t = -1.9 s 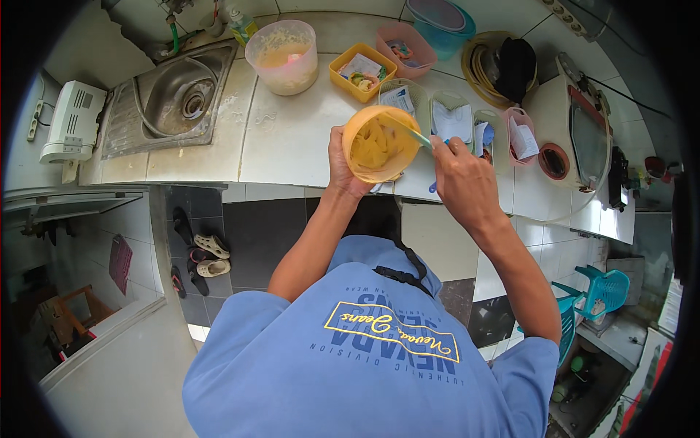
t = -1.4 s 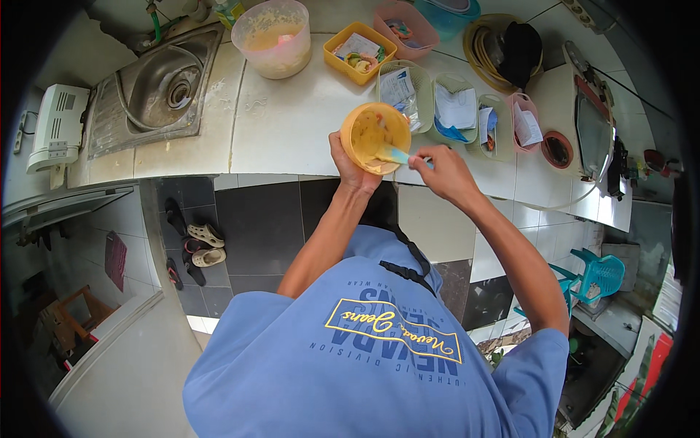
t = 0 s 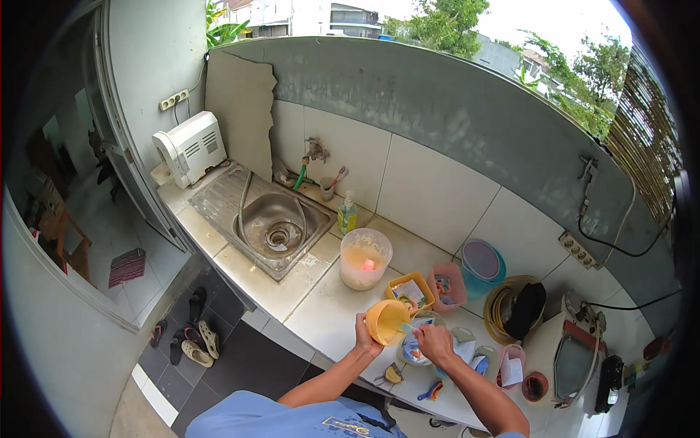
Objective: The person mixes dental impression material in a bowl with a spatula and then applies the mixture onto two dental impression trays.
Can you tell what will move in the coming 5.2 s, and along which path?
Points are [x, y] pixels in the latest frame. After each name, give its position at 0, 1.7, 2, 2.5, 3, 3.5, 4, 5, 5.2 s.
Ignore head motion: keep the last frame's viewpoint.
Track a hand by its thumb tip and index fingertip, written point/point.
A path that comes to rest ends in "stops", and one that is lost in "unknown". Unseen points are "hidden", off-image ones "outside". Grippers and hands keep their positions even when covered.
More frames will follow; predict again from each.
yellow mixing bowl: [387, 322] [388, 290] [380, 318] [370, 338] [376, 350] [387, 349] [389, 342] [402, 347] [407, 355]
light blue spatula: [406, 327] [401, 307] [404, 305] [381, 344] [384, 353] [394, 364] [415, 369] [438, 395] [430, 388]
left hand: [369, 308]/[388, 303] [367, 281]/[383, 277] [359, 303]/[380, 298] [349, 322]/[374, 315] [356, 332]/[380, 327] [366, 330]/[392, 327] [370, 328]/[393, 321] [368, 324]/[401, 318] [377, 331]/[403, 327]
right hand: [407, 341]/[410, 347] [420, 304]/[425, 310] [415, 318]/[419, 316] [391, 358]/[394, 351] [402, 367]/[400, 355] [414, 380]/[408, 367] [423, 387]/[420, 376] [445, 410]/[448, 398] [447, 399]/[446, 388]

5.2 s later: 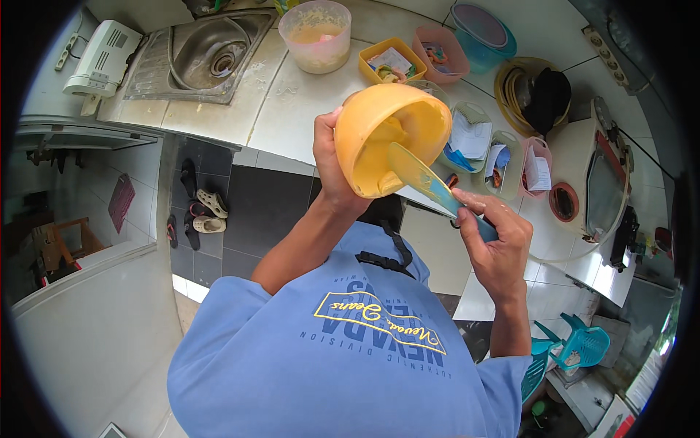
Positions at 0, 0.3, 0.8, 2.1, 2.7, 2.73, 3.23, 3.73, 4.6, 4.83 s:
yellow mixing bowl: [392, 138] [399, 144] [315, 157] [302, 153] [348, 154] [345, 154] [329, 150] [326, 138] [319, 136] [319, 136]
light blue spatula: [439, 191] [425, 213] [470, 223] [461, 211] [353, 174] [348, 173] [341, 174] [342, 160] [336, 156] [336, 156]
blue dental impression tray: [451, 182] [451, 182] [451, 182] [451, 182] [451, 182] [451, 182] [451, 182] [451, 182] [443, 198] [436, 199]
left hand: [335, 110]/[375, 95] [336, 117]/[373, 104] [266, 148]/[292, 129] [261, 142]/[285, 127] [335, 148]/[356, 136] [333, 148]/[354, 135] [311, 145]/[339, 135] [316, 136]/[340, 135] [313, 162]/[327, 165] [335, 170]/[324, 171]
right hand: [467, 209]/[463, 191] [447, 225]/[439, 212] [465, 236]/[469, 229] [455, 226]/[462, 216] [391, 174]/[391, 147] [387, 172]/[387, 145] [411, 182]/[421, 163] [433, 214]/[414, 220] [429, 200]/[418, 202] [429, 205]/[419, 204]

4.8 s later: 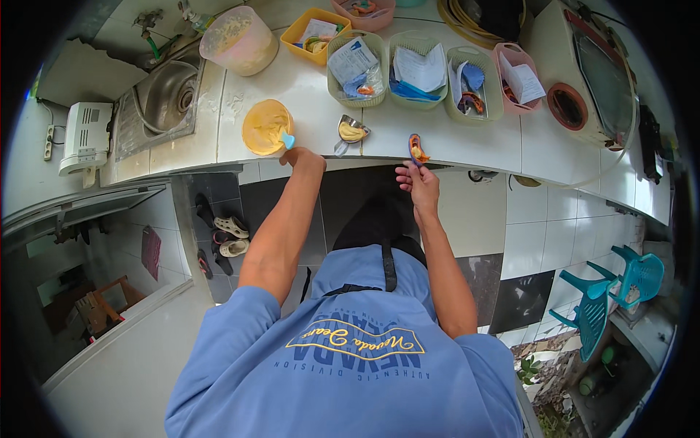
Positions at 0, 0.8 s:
left hand: [321, 155]/[312, 160] [321, 174]/[310, 171]

